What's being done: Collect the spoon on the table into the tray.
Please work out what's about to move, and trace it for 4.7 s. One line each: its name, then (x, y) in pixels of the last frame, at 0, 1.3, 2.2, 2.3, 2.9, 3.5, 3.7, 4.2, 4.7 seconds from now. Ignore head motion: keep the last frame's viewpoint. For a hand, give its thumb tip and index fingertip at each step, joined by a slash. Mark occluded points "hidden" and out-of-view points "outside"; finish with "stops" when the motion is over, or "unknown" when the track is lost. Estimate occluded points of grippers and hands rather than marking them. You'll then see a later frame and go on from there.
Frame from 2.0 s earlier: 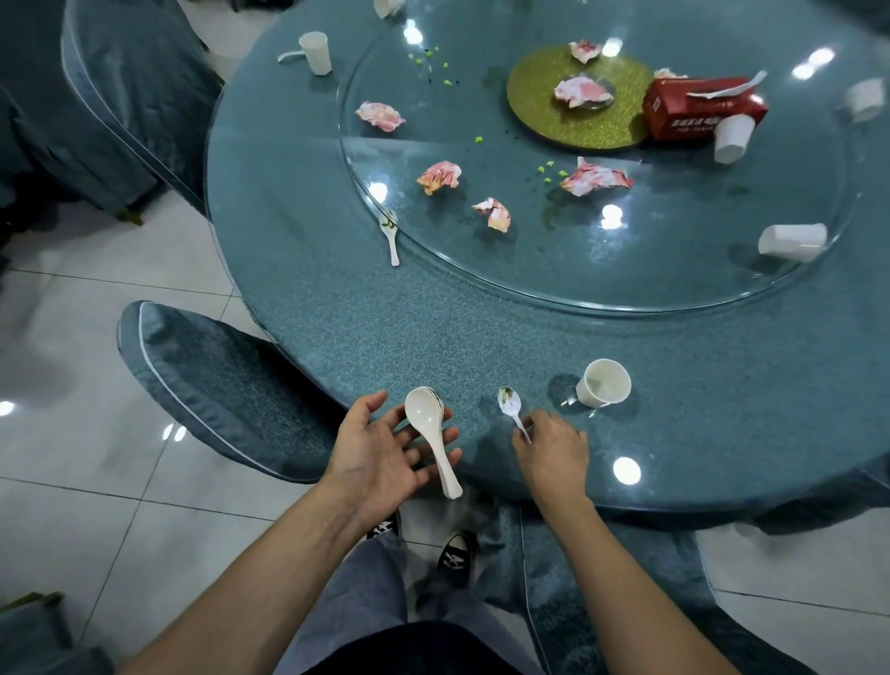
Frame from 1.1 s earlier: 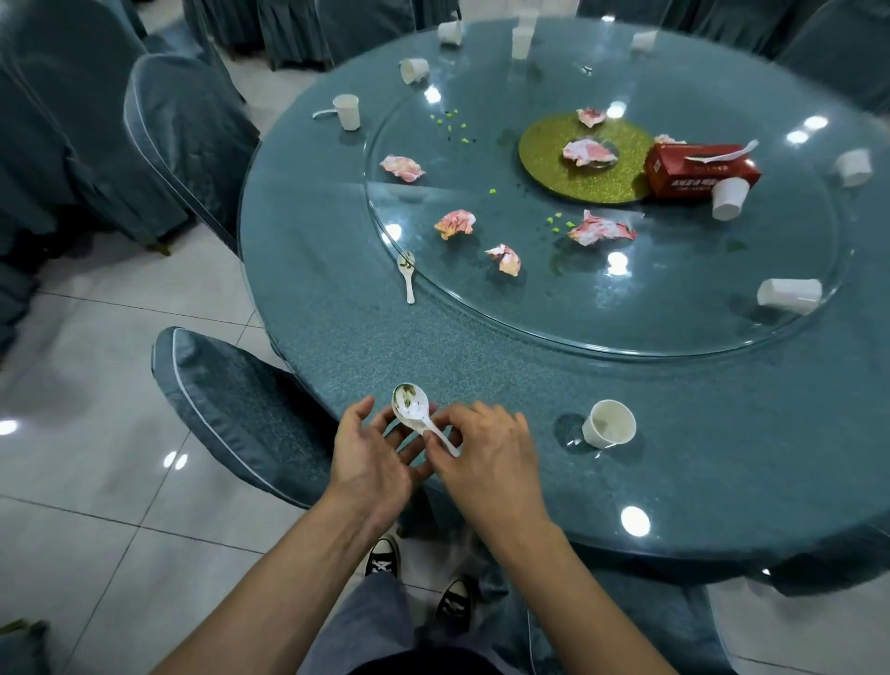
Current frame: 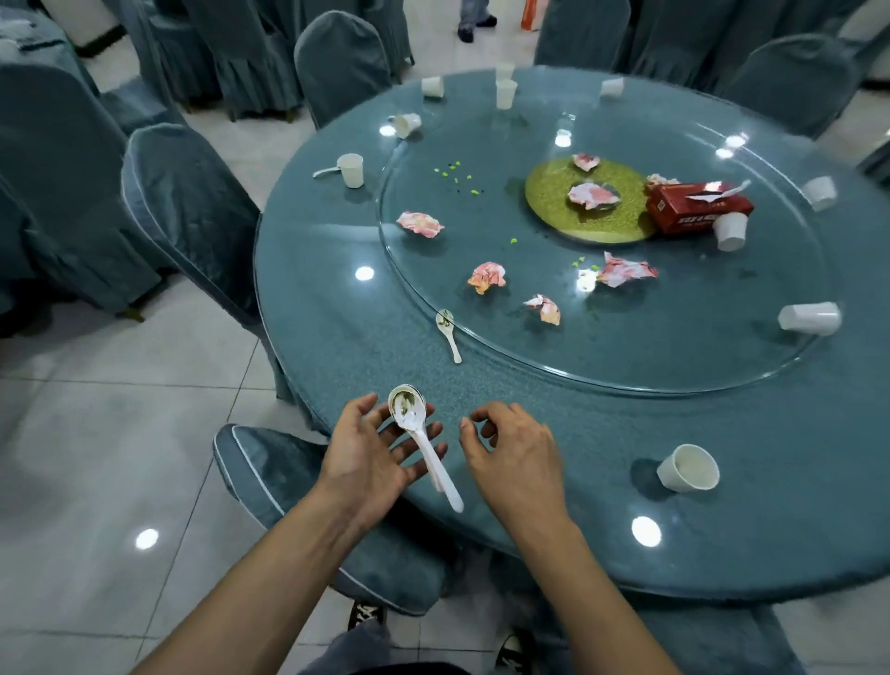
stack of white soup spoons: (419, 434) (378, 366) (361, 341) (359, 340) (357, 328) (333, 329) (319, 330) (281, 318) (209, 271)
white plastic spork: (423, 443) (380, 375) (362, 348) (359, 347) (359, 335) hidden hidden hidden (220, 307)
white soup spoon with food scraps: (448, 333) (448, 333) (444, 330) (441, 333) (384, 297) (329, 319) (315, 321) (273, 307) (217, 270)
left hand: (378, 397)/(415, 404) (357, 332)/(388, 346) (344, 309)/(370, 328) (343, 308)/(369, 328) (342, 298)/(365, 310) (310, 300)/(339, 312) (295, 301)/(327, 312) (249, 287)/(285, 301) (179, 239)/(217, 253)
right hand: (462, 415)/(470, 419) (456, 362)/(468, 358) (450, 344)/(456, 343) (447, 346)/(452, 347) (381, 321)/(383, 319) (327, 335)/(338, 336) (312, 337)/(325, 337) (267, 321)/(281, 322) (208, 257)/(228, 266)

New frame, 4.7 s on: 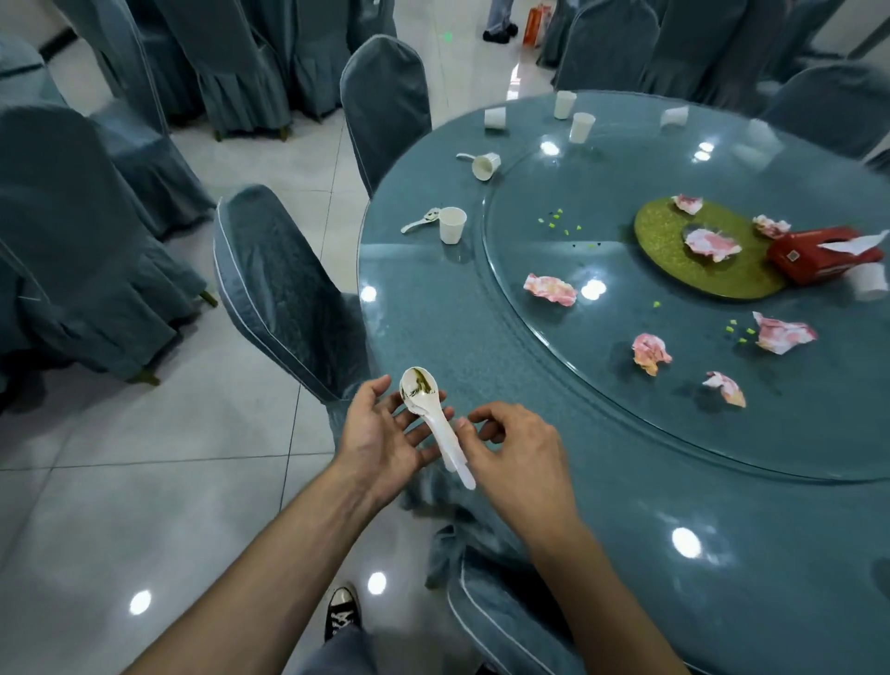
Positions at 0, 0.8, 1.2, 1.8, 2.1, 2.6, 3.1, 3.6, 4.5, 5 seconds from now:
stack of white soup spoons: (434, 419) (285, 335) (275, 280) (274, 188) (266, 159) (248, 136) (272, 134) (321, 136) (330, 146) (319, 129)
white plastic spork: (459, 466) (297, 380) (285, 318) (281, 216) (266, 186) (235, 160) (257, 154) (305, 152) (317, 160) hidden
white soup spoon with food scraps: (431, 411) (274, 323) (266, 265) (267, 171) (258, 141) (235, 114) (259, 111) (314, 113) (325, 126) hidden
white soup spoon with food scraps: (421, 221) (421, 221) (421, 221) (421, 221) (421, 221) (421, 221) (421, 221) (425, 213) (407, 198) (339, 144)
left hand: (396, 383)/(430, 388) (248, 293)/(293, 311) (241, 239)/(282, 258) (247, 156)/(282, 173) (245, 123)/(276, 144) (241, 104)/(264, 128) (271, 105)/(289, 128) (322, 112)/(337, 130) (330, 123)/(344, 142) (323, 110)/(333, 122)
right hand: (462, 416)/(470, 415) (348, 328)/(357, 325) (344, 275)/(351, 275) (339, 199)/(345, 202) (323, 175)/(329, 179) (295, 165)/(302, 170) (326, 171)/(332, 177) (391, 191)/(398, 202) (378, 180)/(382, 182) (313, 119)/(315, 120)

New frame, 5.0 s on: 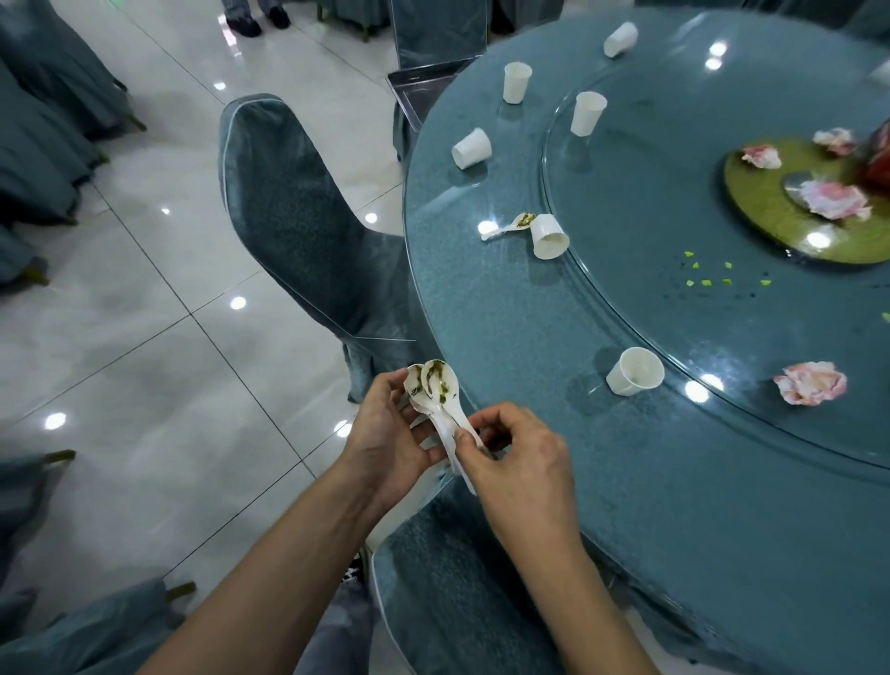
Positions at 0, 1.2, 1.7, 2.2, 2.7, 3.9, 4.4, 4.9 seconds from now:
stack of white soup spoons: (438, 418) (278, 350) (256, 298) (317, 217) (363, 172) (369, 163) (383, 148) (373, 145)
white plastic spork: hidden hidden (268, 341) (323, 255) (366, 205) (374, 192) (390, 180) hidden
white soup spoon with food scraps: (448, 397) (312, 347) (304, 307) (343, 245) (379, 208) (383, 199) hidden hidden
white soup spoon with green scraps: (509, 227) (509, 227) (509, 227) (509, 227) (510, 222) (457, 188) (401, 151) (379, 149)
left hand: (414, 377)/(441, 381) (265, 326)/(288, 310) (239, 267)/(261, 253) (302, 186)/(325, 178) (356, 143)/(373, 141) (362, 136)/(378, 138) (376, 121)/(389, 118) (365, 122)/(376, 118)
right hand: (460, 431)/(468, 433) (257, 357)/(284, 357) (282, 275)/(305, 289) (405, 206)/(412, 220) (472, 211)/(480, 222) (463, 171)/(459, 173) (410, 138)/(405, 135) (378, 136)/(380, 137)

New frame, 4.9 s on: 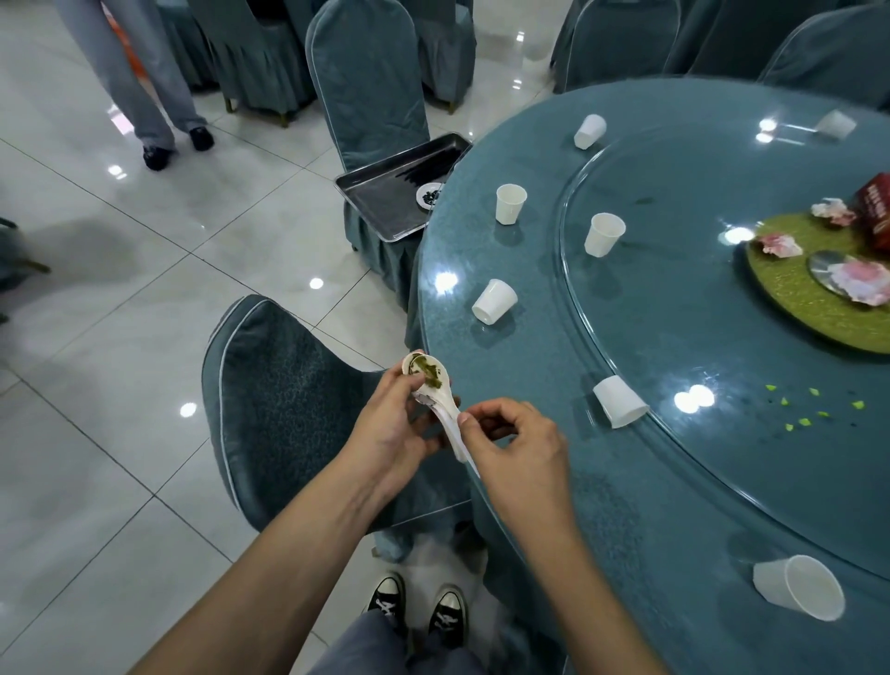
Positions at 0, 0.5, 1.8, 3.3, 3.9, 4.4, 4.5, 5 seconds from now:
stack of white soup spoons: (439, 404) (322, 372) (67, 292) (236, 69) (301, 50) (375, 49) (384, 51) (414, 75)
white soup spoon with green scraps: (435, 388) (327, 362) (97, 290) hidden hidden hidden hidden hidden
left hand: (424, 379)/(431, 362) (301, 351)/(310, 336) (45, 264)/(66, 254) (235, 55)/(246, 52) (304, 44)/(312, 43) (375, 47)/(382, 47) (384, 49)/(389, 49) (413, 73)/(418, 73)
right hand: (461, 415)/(466, 417) (337, 405)/(345, 377) (116, 271)/(123, 257) (253, 77)/(256, 73) (311, 52)/(314, 55) (381, 49)/(383, 52) (389, 52)/(390, 53) (412, 75)/(416, 77)

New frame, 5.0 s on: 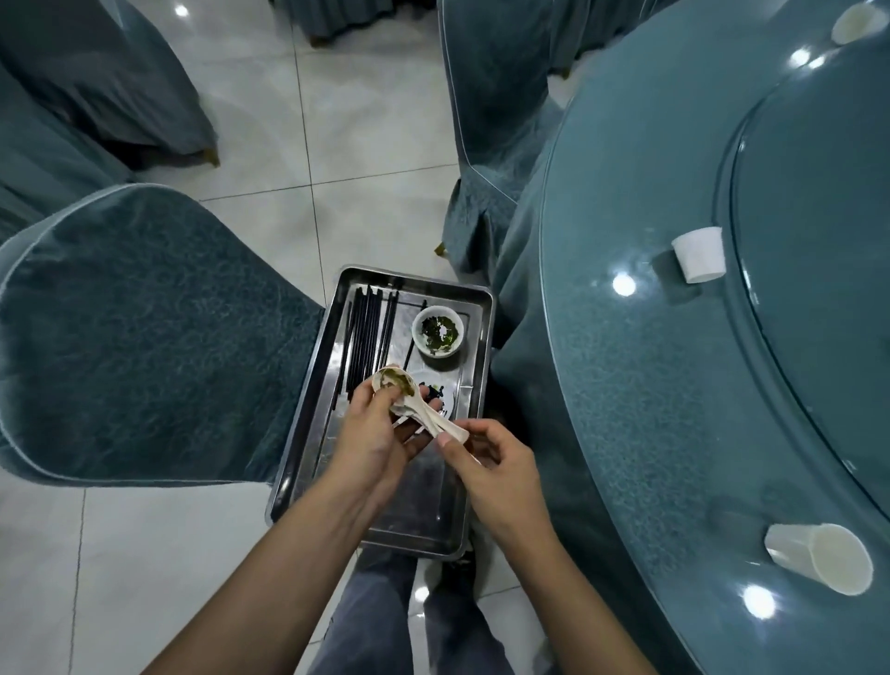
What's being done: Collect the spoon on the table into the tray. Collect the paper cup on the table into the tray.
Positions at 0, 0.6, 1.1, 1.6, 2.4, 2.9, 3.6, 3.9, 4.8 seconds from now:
stack of white soup spoons: (420, 405) (435, 350) (450, 344) (448, 343) (438, 342) stops
left hand: (396, 387)/(403, 376) (410, 338)/(414, 331) (430, 333)/(430, 323) (431, 338)/(428, 322) (435, 346)/(441, 330) (473, 351)/(490, 328) (611, 455)/(642, 431) (717, 535)/(754, 512) outside
right hand: (440, 431)/(446, 423) (450, 357)/(455, 346) (462, 349)/(468, 340) (461, 346)/(468, 337) (463, 349)/(468, 330) (504, 357)/(514, 331) (675, 484)/(697, 450) (806, 580)/(832, 546) outside

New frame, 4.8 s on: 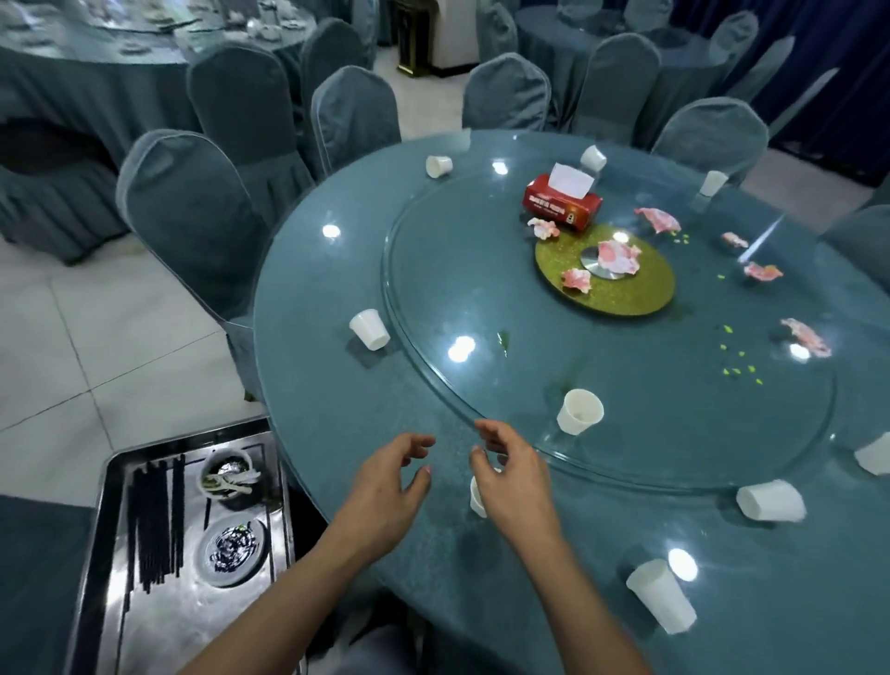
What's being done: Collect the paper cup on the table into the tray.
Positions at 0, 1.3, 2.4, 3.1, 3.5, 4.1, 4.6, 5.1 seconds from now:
white paper cup: (370, 330) (368, 332) (403, 347) (489, 435) (492, 469) (487, 484) (539, 429) (589, 387)
white paper cup: (478, 497) (478, 497) (478, 497) (478, 497) (478, 497) (486, 488) (538, 433) (587, 392)
left hand: (427, 464)/(434, 438) (348, 328)/(340, 322) (379, 347)/(386, 328) (465, 423)/(474, 414) (469, 447)/(477, 449) (479, 464)/(481, 450) (526, 416)/(539, 402) (569, 374)/(583, 366)
right hand: (473, 446)/(471, 421) (373, 308)/(377, 302) (420, 328)/(418, 327) (513, 431)/(514, 423) (520, 468)/(517, 455) (513, 484)/(507, 475) (568, 439)/(568, 419) (615, 394)/(616, 378)

